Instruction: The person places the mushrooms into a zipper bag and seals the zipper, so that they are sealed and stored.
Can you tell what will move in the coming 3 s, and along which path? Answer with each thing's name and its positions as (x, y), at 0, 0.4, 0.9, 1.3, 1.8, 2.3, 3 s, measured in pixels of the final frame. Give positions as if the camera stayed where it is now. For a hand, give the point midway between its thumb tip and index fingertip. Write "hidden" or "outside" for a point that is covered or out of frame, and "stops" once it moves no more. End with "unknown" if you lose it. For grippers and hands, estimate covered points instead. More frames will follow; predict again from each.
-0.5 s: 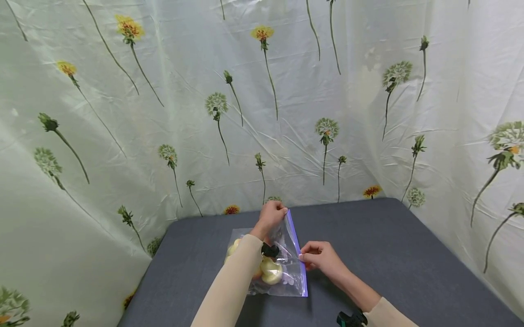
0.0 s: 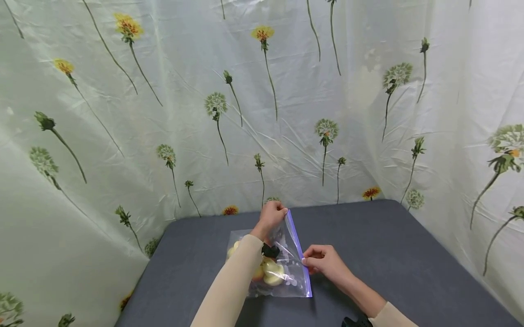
right hand: (299, 263) (301, 265) (303, 269) (304, 275) (306, 282) (309, 289) (317, 293)

